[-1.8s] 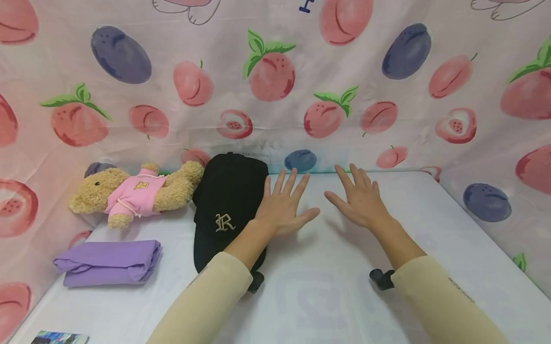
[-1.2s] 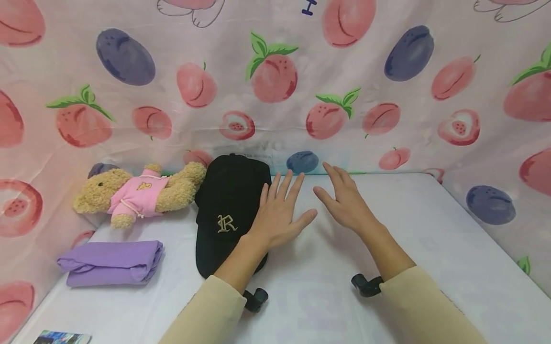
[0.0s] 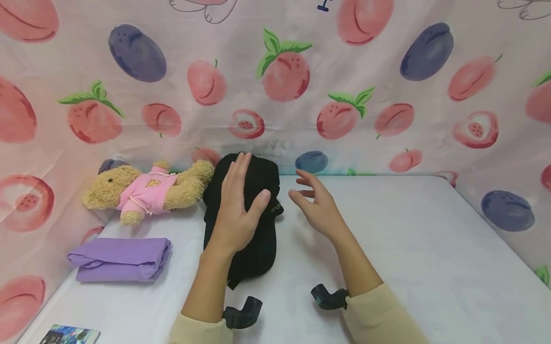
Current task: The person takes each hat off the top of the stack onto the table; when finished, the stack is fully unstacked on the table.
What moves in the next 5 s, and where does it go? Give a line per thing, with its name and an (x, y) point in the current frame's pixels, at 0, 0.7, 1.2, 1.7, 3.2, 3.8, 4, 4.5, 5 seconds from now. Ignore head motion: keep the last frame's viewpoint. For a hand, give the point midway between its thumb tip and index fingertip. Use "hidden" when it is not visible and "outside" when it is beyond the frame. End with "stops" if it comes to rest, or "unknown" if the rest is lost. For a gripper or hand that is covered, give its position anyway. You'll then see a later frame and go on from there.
black cap with gold R: (245, 212) (245, 212) (245, 212) (242, 212) (245, 209) (259, 203) (264, 200) (274, 198) (294, 196)
left hand: (261, 172) (216, 175) (220, 190) (224, 200) (229, 191) (242, 181) (245, 179) (254, 177) (272, 175)
right hand: (294, 180) (277, 200) (275, 206) (273, 211) (274, 197) (289, 185) (295, 182) (304, 177) (322, 175)

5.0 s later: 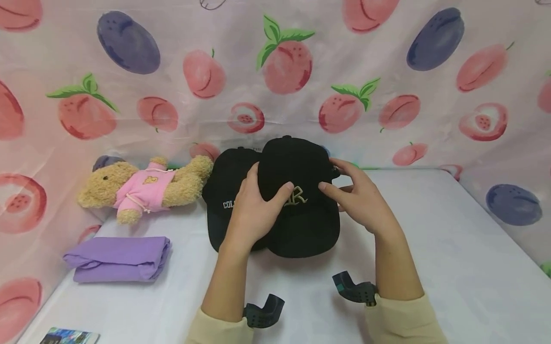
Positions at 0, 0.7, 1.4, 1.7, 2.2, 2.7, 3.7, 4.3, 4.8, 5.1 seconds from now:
black cap with gold R: (298, 195) (318, 194) (331, 193) (335, 192) (344, 191) (358, 191) (384, 194) (396, 197) (403, 198) (405, 198)
left hand: (274, 172) (296, 171) (309, 173) (316, 171) (324, 171) (341, 170) (362, 175) (374, 178) (380, 183) (383, 183)
right hand: (325, 171) (345, 171) (355, 172) (360, 172) (369, 173) (385, 172) (409, 172) (421, 178) (428, 179) (433, 179)

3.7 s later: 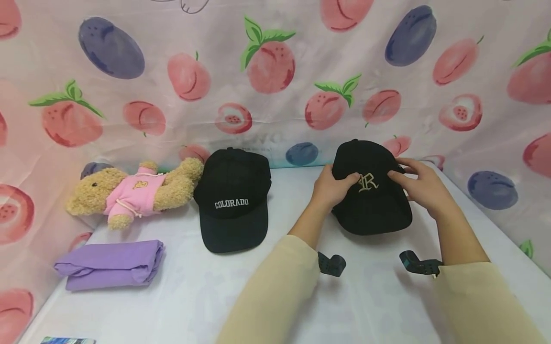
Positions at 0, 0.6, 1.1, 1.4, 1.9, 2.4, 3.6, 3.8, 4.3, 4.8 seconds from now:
black cap with gold R: (370, 186) (382, 189) (389, 190) (390, 189) (395, 191) (395, 192) (392, 190) (392, 189) (394, 187) (399, 187)
left hand: (348, 169) (361, 172) (367, 176) (369, 176) (379, 180) (378, 187) (350, 208) (347, 210) (343, 212) (337, 212)
right hand: (392, 164) (405, 170) (411, 170) (416, 170) (412, 169) (399, 170) (397, 168) (398, 167) (401, 166) (407, 165)

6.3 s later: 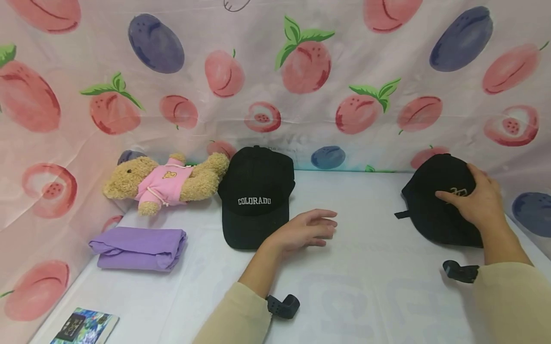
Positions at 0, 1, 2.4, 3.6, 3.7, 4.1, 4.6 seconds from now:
black cap with gold R: (442, 199) (446, 197) (452, 193) (460, 195) stops
left hand: (336, 224) (320, 229) (301, 220) (272, 201) (269, 201) (261, 198) (248, 193)
right hand: (458, 176) (464, 174) (468, 170) (437, 162) (429, 163) (408, 163) (387, 162)

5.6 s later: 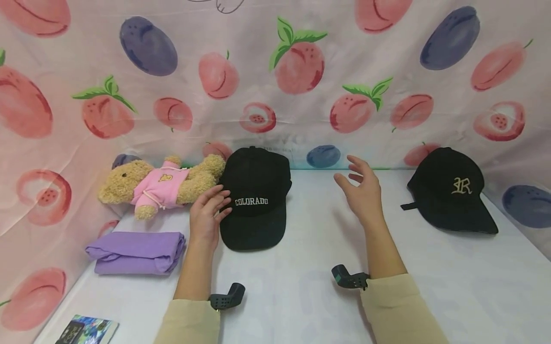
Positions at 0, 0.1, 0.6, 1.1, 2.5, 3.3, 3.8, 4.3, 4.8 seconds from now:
left hand: (224, 190) (223, 190) (221, 193) (226, 194) (232, 193) (233, 193) (233, 191) (234, 189) (235, 186)
right hand: (343, 165) (341, 165) (322, 168) (302, 179) (280, 194) (281, 198) (281, 195) (283, 193) (286, 188)

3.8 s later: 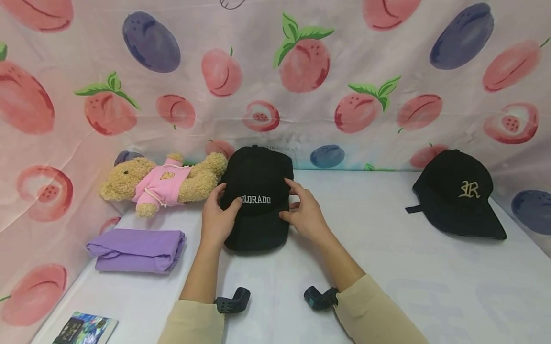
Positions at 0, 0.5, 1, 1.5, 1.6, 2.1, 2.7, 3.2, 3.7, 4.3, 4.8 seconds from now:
black COLORADO cap: (257, 197) (258, 196) (260, 194) (262, 191) (262, 191) (266, 189) (272, 188) (278, 188) (286, 189) stops
left hand: (235, 190) (236, 188) (237, 185) (238, 182) (238, 181) (241, 181) (247, 181) (253, 182) (259, 183) stops
right hand: (284, 196) (285, 194) (288, 188) (290, 185) (291, 184) (295, 181) (301, 179) (307, 178) (313, 177) stops

